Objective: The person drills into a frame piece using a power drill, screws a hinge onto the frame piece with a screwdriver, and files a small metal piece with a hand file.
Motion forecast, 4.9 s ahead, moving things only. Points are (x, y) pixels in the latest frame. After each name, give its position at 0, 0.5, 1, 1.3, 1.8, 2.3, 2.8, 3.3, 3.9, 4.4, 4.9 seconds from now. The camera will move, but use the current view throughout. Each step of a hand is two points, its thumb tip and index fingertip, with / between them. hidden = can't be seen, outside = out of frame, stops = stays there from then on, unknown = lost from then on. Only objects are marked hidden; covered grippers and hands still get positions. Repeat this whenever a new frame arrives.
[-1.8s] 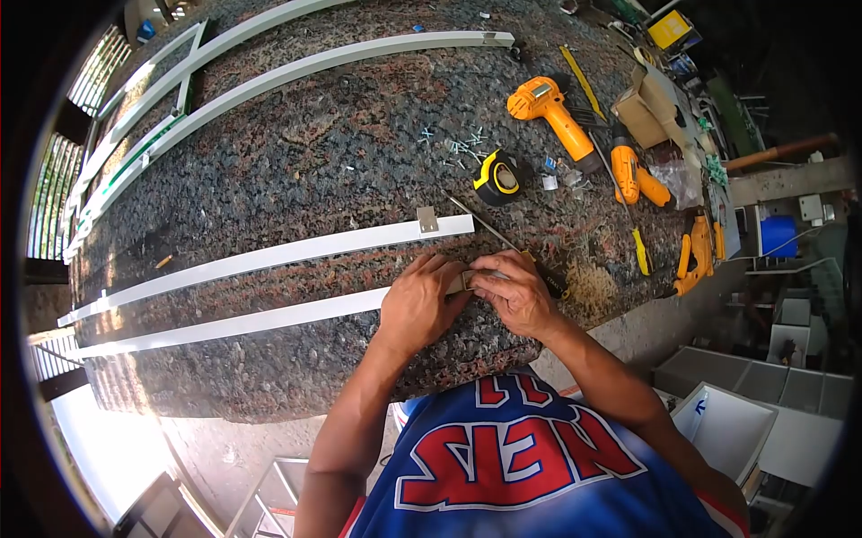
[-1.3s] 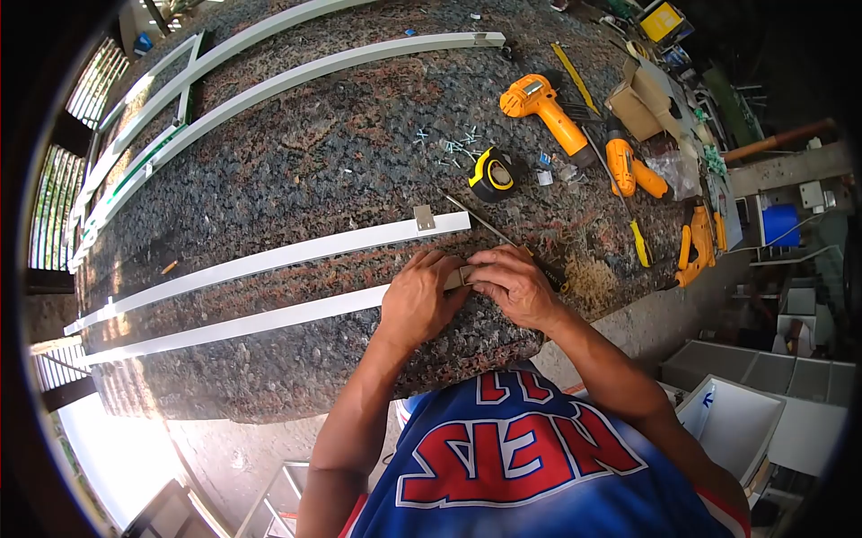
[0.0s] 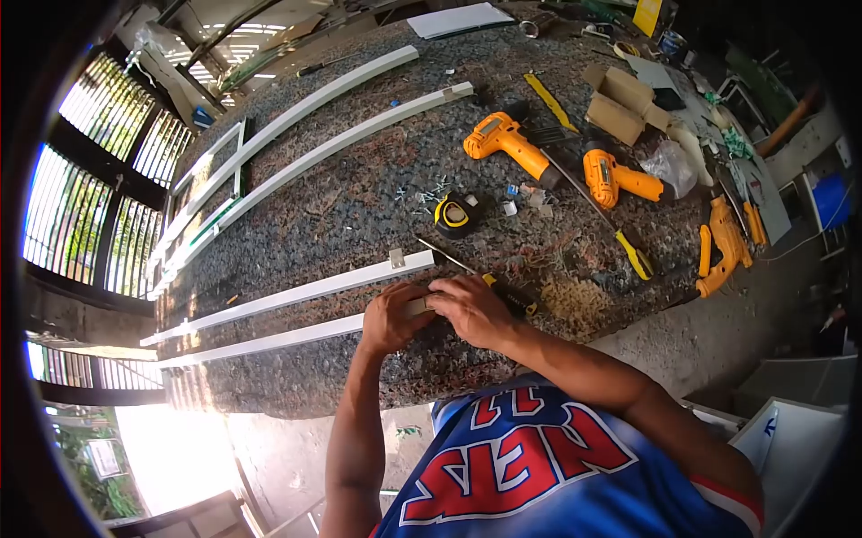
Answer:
white aluminum frame piece: (296, 338) (283, 340) (278, 339) (288, 335) stops
small square metal piece: hidden hidden hidden hidden hidden hidden hidden hidden (401, 287) (341, 226) (354, 226)
left hand: (432, 316)/(426, 294) (431, 318)/(425, 294) (430, 317)/(423, 293) (431, 315)/(420, 291) (433, 317)/(423, 291) (432, 319)/(420, 292) (431, 316)/(420, 288) (434, 316)/(424, 289) (411, 293)/(401, 282) (357, 224)/(339, 213) (373, 235)/(348, 215)
right hand: (442, 310)/(430, 302) (445, 313)/(428, 304) (444, 308)/(430, 302) (442, 309)/(437, 287) (444, 310)/(433, 284) (442, 309)/(432, 301) (446, 310)/(429, 301) (446, 313)/(429, 300) (665, 225)/(675, 209) (727, 250)/(719, 248) (728, 267)/(730, 251)

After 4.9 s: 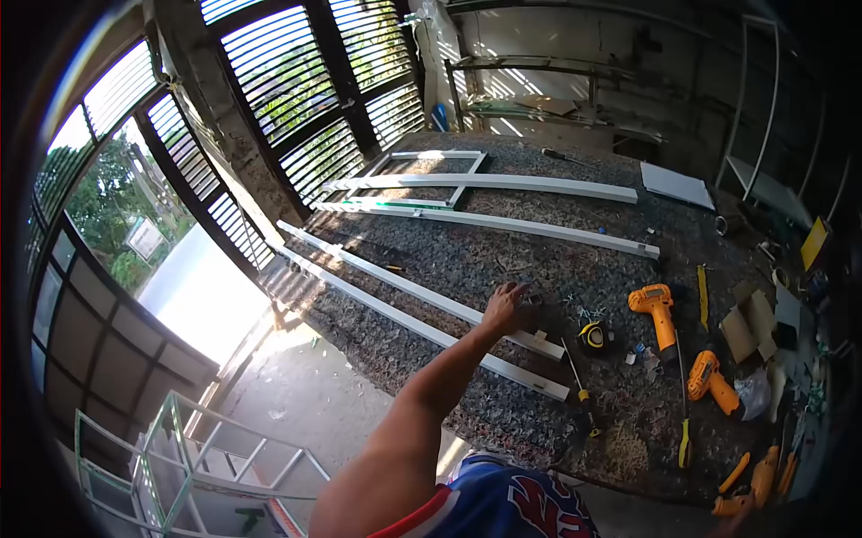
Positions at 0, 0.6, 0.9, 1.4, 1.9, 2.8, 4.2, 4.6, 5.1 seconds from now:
orange corded power drill: (761, 482) (778, 445) (547, 340) (505, 321) (507, 319) (516, 306) (725, 464) (710, 453) (702, 458)
white aluminum frame piece: (408, 321) (426, 337) (438, 346) (439, 349) (440, 350) (442, 347) (448, 349) (439, 342) (437, 338)
left hand: (534, 311)/(527, 286) (527, 396)/(541, 362) (531, 388)/(532, 370) (531, 385)/(530, 371) (528, 388)/(531, 372) (527, 387)/(528, 374) (528, 389)/(536, 370) (529, 388)/(535, 371) (536, 371)/(538, 356)
right hand: (744, 499)/(754, 488) (749, 511)/(781, 479) (608, 427)/(635, 364) (569, 400)/(579, 347) (572, 393)/(576, 343) (576, 347)/(566, 314) (721, 498)/(717, 490) (711, 473)/(707, 478) (710, 483)/(731, 486)

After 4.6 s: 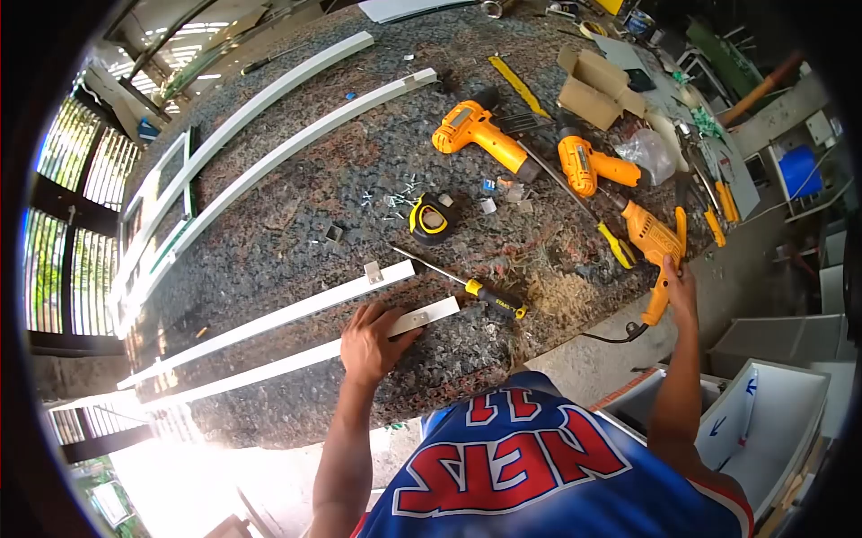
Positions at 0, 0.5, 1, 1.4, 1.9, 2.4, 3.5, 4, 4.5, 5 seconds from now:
black and yellow screwdriver: (474, 286) (474, 286) (494, 292) (590, 311) (484, 323) (497, 326) (370, 365) (367, 368) (354, 374) (355, 389)
small screw: hidden hidden hidden (321, 261) (349, 319) (371, 321) (415, 320) (415, 319) (412, 320) (344, 395)
left hand: (414, 333)/(401, 312) (404, 322)/(390, 302) (386, 217)/(385, 206) (346, 268)/(354, 266) (336, 326)/(336, 309) (355, 323)/(364, 317) (393, 329)/(410, 313) (395, 328)/(410, 313) (398, 330)/(410, 312) (418, 334)/(407, 306)
right hand: (665, 255)/(661, 257) (674, 268)/(697, 257) (531, 318)/(535, 292) (660, 328)/(669, 289) (574, 316)/(573, 273) (581, 321)/(583, 280) (366, 359)/(325, 336) (374, 355)/(336, 324) (362, 362)/(336, 331) (367, 391)/(359, 342)

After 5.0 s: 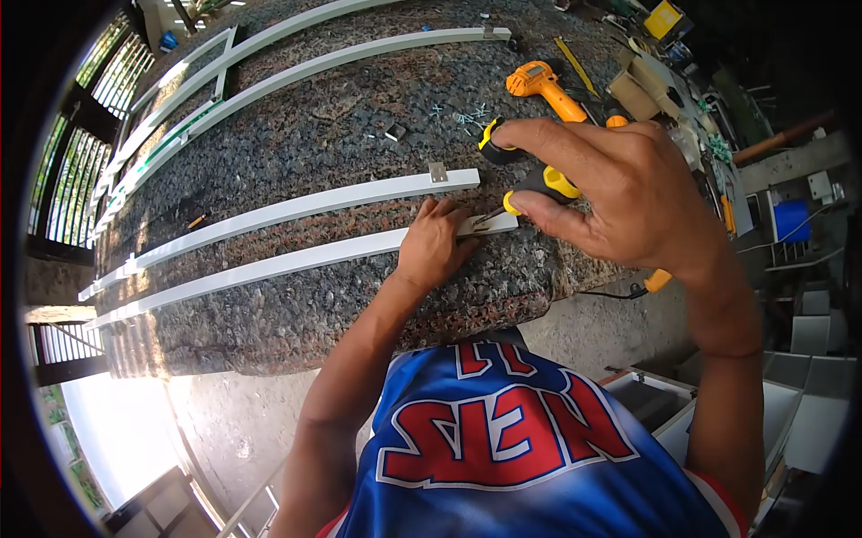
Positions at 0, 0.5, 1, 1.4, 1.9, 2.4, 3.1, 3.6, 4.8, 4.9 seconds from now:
black and yellow screwdriver: (515, 203) (510, 207) (495, 190) (490, 193) (472, 198) (486, 184) (507, 183) (506, 179) (517, 192) (516, 195)
small screw: (475, 225) (458, 223) (454, 224) (445, 228) (433, 234) (447, 228) hidden hidden (475, 227) (471, 228)
left hand: (474, 242)/(467, 212) (478, 236)/(467, 220) (478, 236)/(467, 218) (478, 235)/(468, 216) (477, 240)/(465, 220) (477, 246)/(470, 208) (490, 217)/(490, 203) (489, 215)/(490, 207) (479, 236)/(470, 212) (479, 237)/(467, 215)
right hand: (519, 215)/(529, 154) (544, 234)/(542, 183) (511, 204)/(521, 167) (486, 244)/(501, 198) (491, 222)/(485, 159) (490, 191)/(490, 131) (524, 192)/(521, 131) (507, 171)/(515, 127) (527, 197)/(540, 155) (533, 200)/(548, 156)

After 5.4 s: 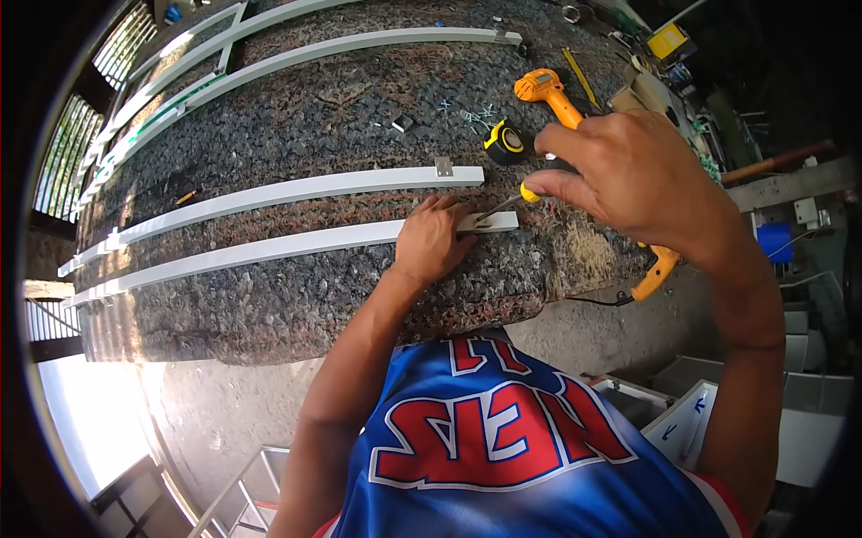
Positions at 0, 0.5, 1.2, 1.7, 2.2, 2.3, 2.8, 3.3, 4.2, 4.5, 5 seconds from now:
black and yellow screwdriver: (531, 191) (519, 192) (523, 190) (535, 187) (530, 177) (523, 178) (520, 165) (556, 178) (620, 179) (682, 180) (686, 256)
white aluminum frame piece: (294, 243) (286, 249) (288, 248) (289, 244) (289, 243) (291, 242) (285, 243) (337, 238) (394, 231) stops
left hand: (472, 238)/(470, 210) (470, 239)/(467, 210) (471, 242)/(469, 211) (470, 242)/(468, 210) (471, 242)/(469, 210) (472, 242)/(469, 210) (471, 238)/(468, 210) (472, 238)/(469, 210) (488, 233)/(478, 222) (472, 179)/(460, 165) (409, 125)/(402, 109)
right hand: (560, 190)/(574, 159) (539, 199)/(558, 159) (530, 198)/(552, 157) (550, 186)/(562, 150) (548, 162)/(565, 138) (545, 166)/(558, 138) (532, 144)/(527, 101) (550, 187)/(542, 138) (620, 165)/(635, 117) (709, 169)/(718, 141) (713, 251)/(721, 233)

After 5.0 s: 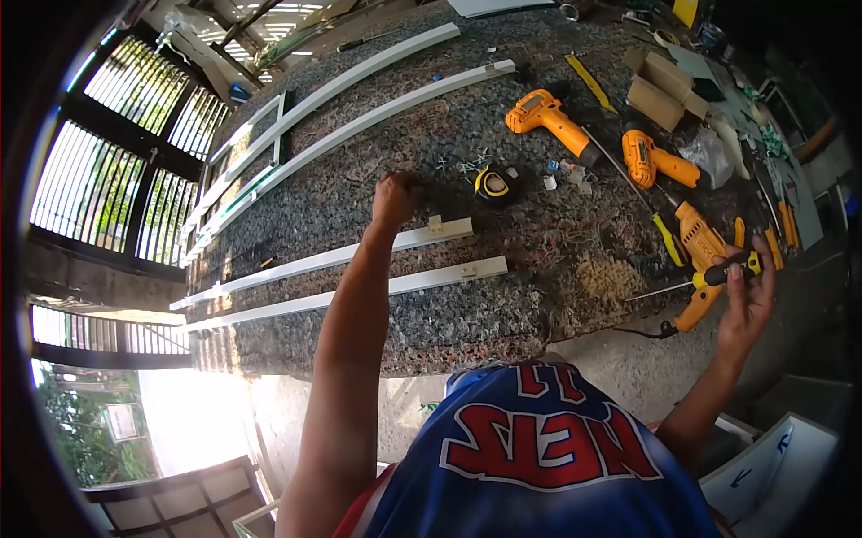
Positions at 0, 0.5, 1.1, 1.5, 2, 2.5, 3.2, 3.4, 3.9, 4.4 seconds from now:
black and yellow screwdriver: (700, 280) (660, 266) (520, 251) (428, 255) (424, 251) (423, 252) (410, 268) (414, 256) (440, 231) (555, 239)
white aluminum frame piece: (323, 301) (350, 293) (339, 298) (333, 300) (335, 298) (332, 300) (337, 300) (338, 299) (340, 298) (329, 295)
left hand: (416, 188)/(409, 175) (477, 284)/(478, 258) (466, 278)/(460, 251) (468, 278)/(455, 258) (465, 279)/(453, 261) (465, 278)/(453, 257) (466, 278)/(449, 261) (466, 279)/(450, 261) (466, 279)/(450, 260) (462, 278)/(452, 253)
right hand: (738, 266)/(752, 237) (695, 247)/(709, 213) (567, 229)/(587, 155) (455, 231)/(454, 166) (437, 232)/(433, 175) (436, 233)/(431, 182) (424, 266)/(409, 244) (415, 240)/(403, 218) (474, 208)/(452, 194) (553, 246)/(551, 227)

